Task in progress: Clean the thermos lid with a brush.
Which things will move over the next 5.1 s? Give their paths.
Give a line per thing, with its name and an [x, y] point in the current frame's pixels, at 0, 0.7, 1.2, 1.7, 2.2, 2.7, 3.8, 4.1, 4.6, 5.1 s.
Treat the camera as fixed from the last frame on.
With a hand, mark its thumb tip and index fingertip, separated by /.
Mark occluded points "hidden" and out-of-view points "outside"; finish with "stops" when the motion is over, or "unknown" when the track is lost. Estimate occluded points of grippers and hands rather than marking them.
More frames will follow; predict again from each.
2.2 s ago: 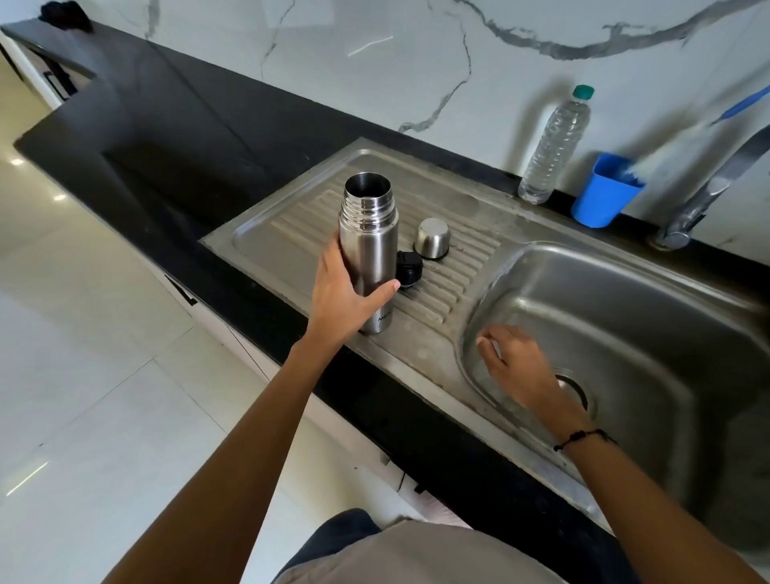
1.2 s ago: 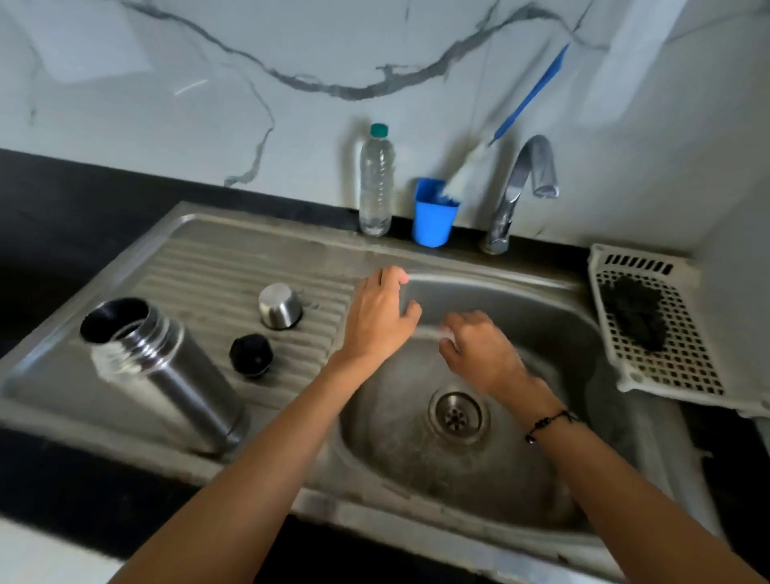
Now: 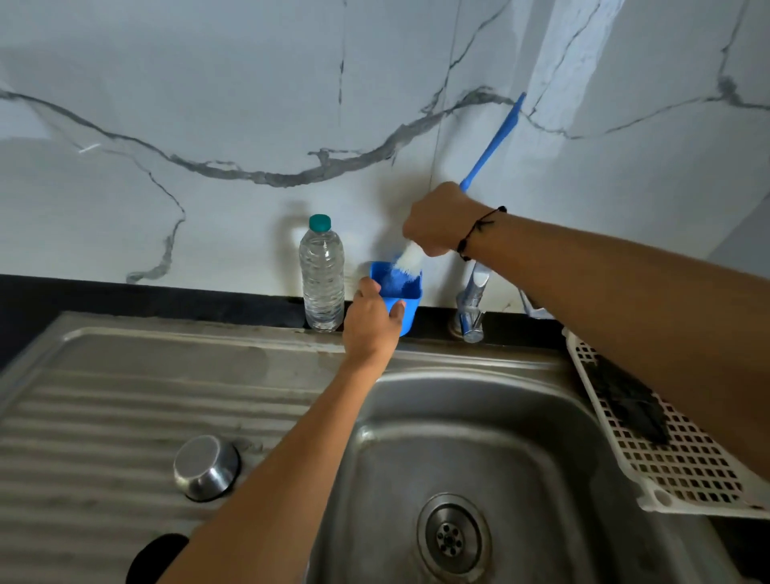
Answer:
blue and white bottle brush: [448, 202] [549, 260] [470, 487] [446, 476] [472, 469] [461, 490] [486, 551] [478, 566] [473, 552] [485, 548]
steel thermos cup lid: [206, 467] [206, 467] [206, 467] [214, 443] [352, 447] [374, 476] [403, 536] [392, 539] [396, 512] [401, 513]
left hand: [398, 300]/[375, 287] [387, 359]/[372, 323] [275, 476]/[274, 439] [230, 454]/[213, 425] [341, 428]/[358, 436] [362, 444]/[374, 455] [396, 499]/[403, 501] [369, 498]/[381, 505] [371, 484]/[411, 479] [374, 493]/[403, 497]
right hand: [434, 225]/[433, 233] [518, 277]/[504, 265] [495, 538]/[472, 499] [461, 514]/[445, 485] [488, 504]/[467, 470] [499, 520]/[448, 462] outside/[483, 541] outside outside outside

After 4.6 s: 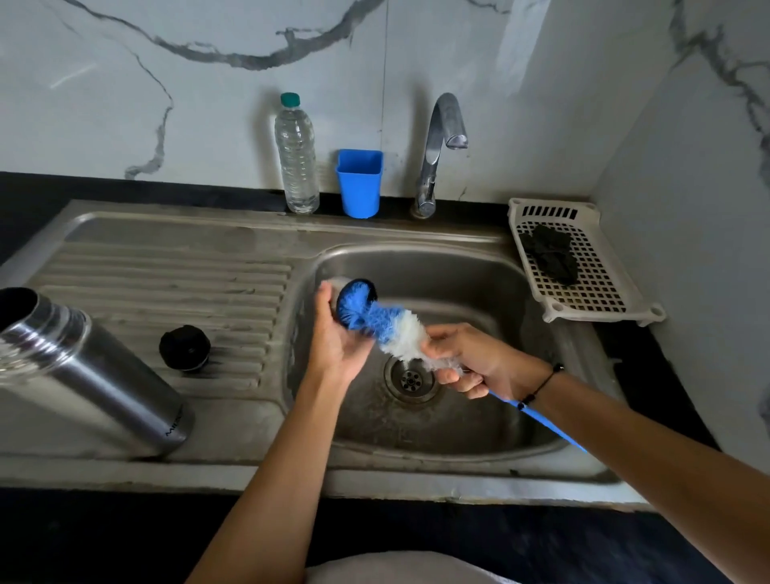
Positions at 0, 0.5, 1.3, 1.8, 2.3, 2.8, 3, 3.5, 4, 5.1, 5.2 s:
blue and white bottle brush: [411, 338] [421, 340] [403, 345] [398, 340] [402, 337] [415, 319] [412, 339] [415, 341] [419, 338] [433, 325] [434, 337]
steel thermos cup lid: [353, 302] [359, 316] [344, 326] [333, 307] [337, 308] [349, 293] [355, 326] [354, 325] [352, 316] [367, 310] [371, 331]
left hand: [333, 282]/[365, 286] [339, 302]/[362, 309] [343, 293]/[346, 298] [317, 283]/[334, 280] [319, 286]/[335, 286] [335, 268]/[344, 272] [359, 289]/[358, 296] [361, 290]/[363, 295] [352, 289]/[359, 287] [359, 288]/[368, 296] [368, 298]/[367, 318]
right hand: [424, 352]/[411, 352] [432, 350]/[412, 346] [412, 345]/[386, 333] [409, 351]/[389, 345] [420, 345]/[397, 340] [425, 325]/[403, 314] [426, 341]/[401, 315] [425, 342]/[402, 325] [427, 346]/[406, 332] [444, 330]/[422, 307] [451, 331]/[421, 304]

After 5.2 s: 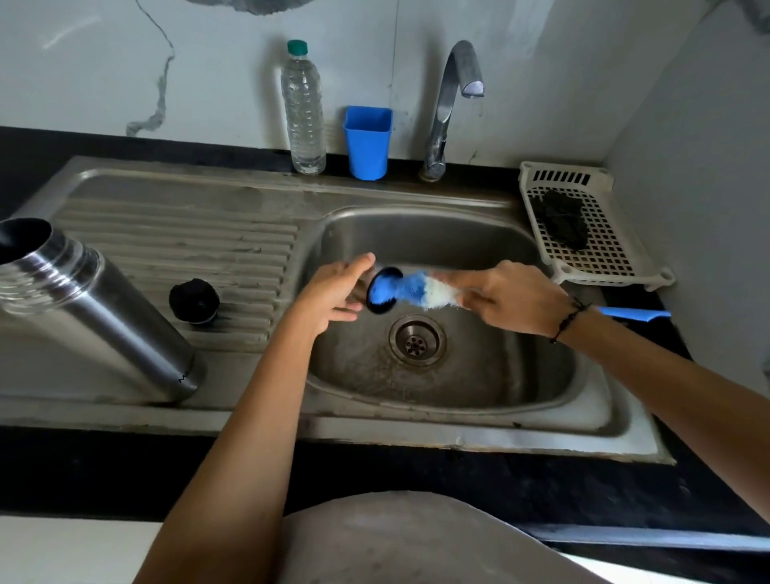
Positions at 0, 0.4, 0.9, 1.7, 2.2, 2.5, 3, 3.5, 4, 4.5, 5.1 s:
blue and white bottle brush: [443, 293] [442, 281] [445, 283] [428, 308] [445, 294] [468, 280] [454, 259] [411, 283] [416, 287] [403, 288] [400, 289]
steel thermos cup lid: [379, 289] [374, 269] [378, 277] [360, 322] [367, 293] [376, 295] [354, 268] [339, 247] [341, 251] [343, 246] [347, 247]
left hand: [377, 256]/[375, 276] [370, 244]/[382, 256] [371, 246]/[377, 265] [376, 342]/[385, 308] [371, 256]/[368, 272] [379, 257]/[390, 277] [343, 235]/[358, 259] [317, 223]/[344, 230] [317, 226]/[339, 234] [325, 219]/[350, 225] [341, 227]/[352, 225]
right hand: [460, 287]/[430, 260] [452, 283]/[427, 263] [457, 282]/[430, 254] [441, 292]/[413, 277] [458, 297]/[439, 291] [484, 283]/[456, 275] [464, 281]/[442, 244] [430, 307]/[415, 250] [432, 304]/[430, 246] [423, 311]/[420, 248] [418, 314]/[420, 248]

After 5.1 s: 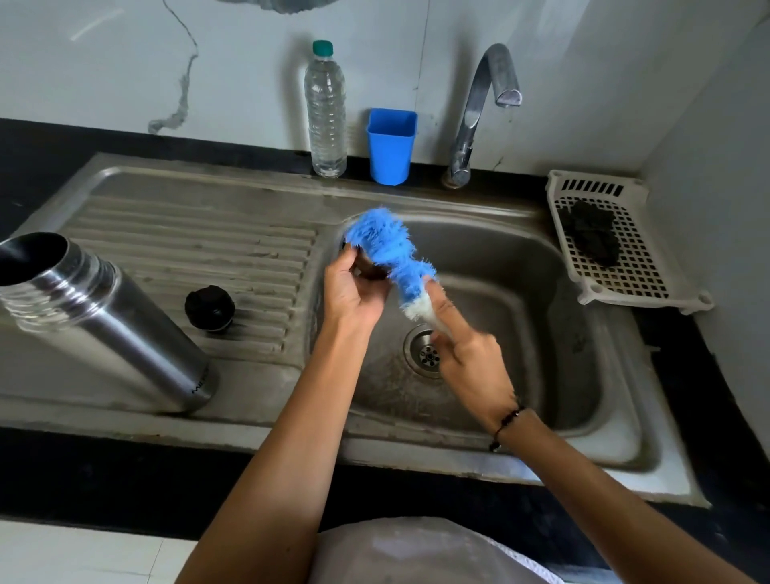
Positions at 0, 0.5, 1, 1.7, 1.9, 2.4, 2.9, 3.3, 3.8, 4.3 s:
blue and white bottle brush: [421, 307] [435, 284] [441, 294] [434, 291] [437, 302] [424, 297] [441, 285] [431, 293] [436, 281] [451, 286]
left hand: [361, 237]/[372, 236] [356, 246]/[375, 235] [357, 231]/[370, 233] [358, 232]/[373, 235] [358, 243]/[370, 245] [367, 242]/[372, 239] [346, 242]/[368, 242] [345, 233]/[371, 244] [357, 233]/[374, 240] [362, 240]/[378, 249]
right hand: [438, 333]/[445, 267] [452, 312]/[468, 245] [457, 317]/[468, 253] [451, 318]/[463, 252] [449, 325]/[451, 264] [441, 319]/[432, 259] [454, 309]/[449, 250] [444, 314]/[436, 256] [452, 306]/[455, 242] [464, 303]/[455, 246]

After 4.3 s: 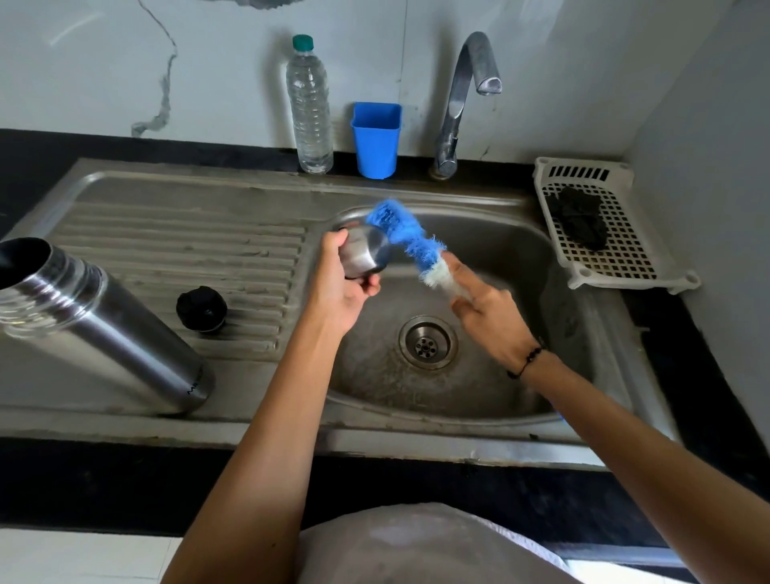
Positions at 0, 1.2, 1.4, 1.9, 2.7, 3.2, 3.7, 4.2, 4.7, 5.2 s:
blue and white bottle brush: [440, 276] [415, 288] [429, 274] [417, 273] [353, 254] [345, 263] [342, 269] [340, 281] [390, 275] [389, 306]
steel thermos cup lid: [363, 250] [353, 262] [353, 258] [331, 248] [274, 231] [268, 243] [259, 259] stops
black thermos stopper: [201, 309] [201, 309] [201, 309] [201, 309] [201, 309] [201, 309] [201, 309] [259, 282] [322, 252] [331, 277]
left hand: [351, 234]/[367, 242] [345, 241]/[352, 245] [339, 239]/[357, 243] [319, 230]/[334, 240] [270, 220]/[270, 230] [287, 258]/[260, 227] [273, 258]/[231, 218] [226, 303]/[205, 284] [299, 221]/[322, 239] [320, 244]/[336, 249]
right hand: [454, 293]/[443, 236] [437, 304]/[423, 245] [442, 294]/[431, 237] [435, 291]/[425, 236] [369, 276]/[351, 219] [361, 282]/[345, 231] [359, 286]/[342, 237] [357, 297]/[338, 249] [406, 296]/[397, 238] [410, 324]/[395, 265]

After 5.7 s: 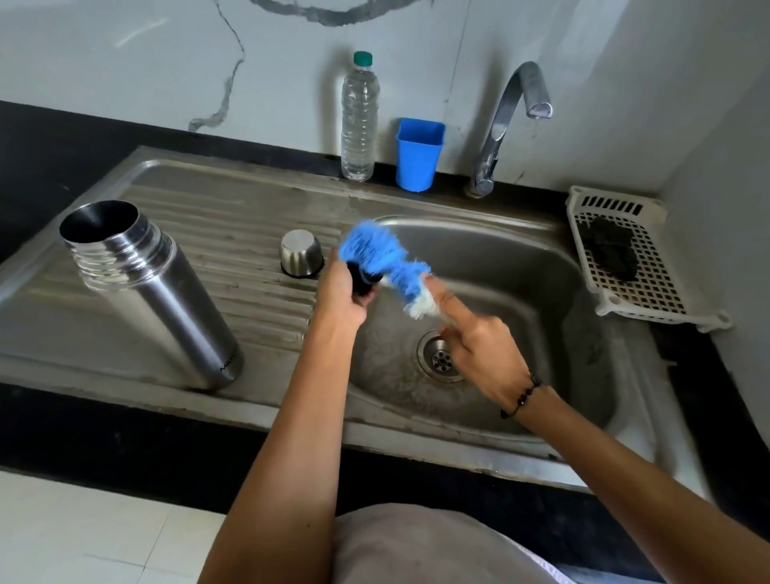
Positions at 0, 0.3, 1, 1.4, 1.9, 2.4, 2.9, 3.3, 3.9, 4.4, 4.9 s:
blue and white bottle brush: [423, 305] [428, 305] [437, 311] [426, 309] [444, 311] [445, 306] [432, 308] [438, 303] [443, 300] [439, 301] [449, 282]
black thermos stopper: [362, 276] [361, 274] [355, 268] [356, 273] [352, 266] [351, 269] [355, 268] [361, 266] [365, 246] [366, 239] [367, 238]
left hand: [354, 247]/[364, 254] [349, 245]/[357, 249] [348, 244]/[351, 248] [354, 230]/[358, 238] [348, 240]/[348, 247] [338, 238]/[347, 247] [345, 249]/[360, 242] [356, 240]/[366, 245] [360, 247]/[359, 234] [357, 231]/[369, 240] [350, 227]/[369, 233]
right hand: [447, 325]/[442, 263] [449, 328]/[434, 267] [456, 329]/[442, 269] [448, 327]/[433, 268] [459, 331]/[448, 275] [459, 324]/[449, 270] [446, 326]/[429, 269] [453, 321]/[437, 265] [452, 321]/[447, 265] [451, 325]/[441, 271] [459, 306]/[457, 249]

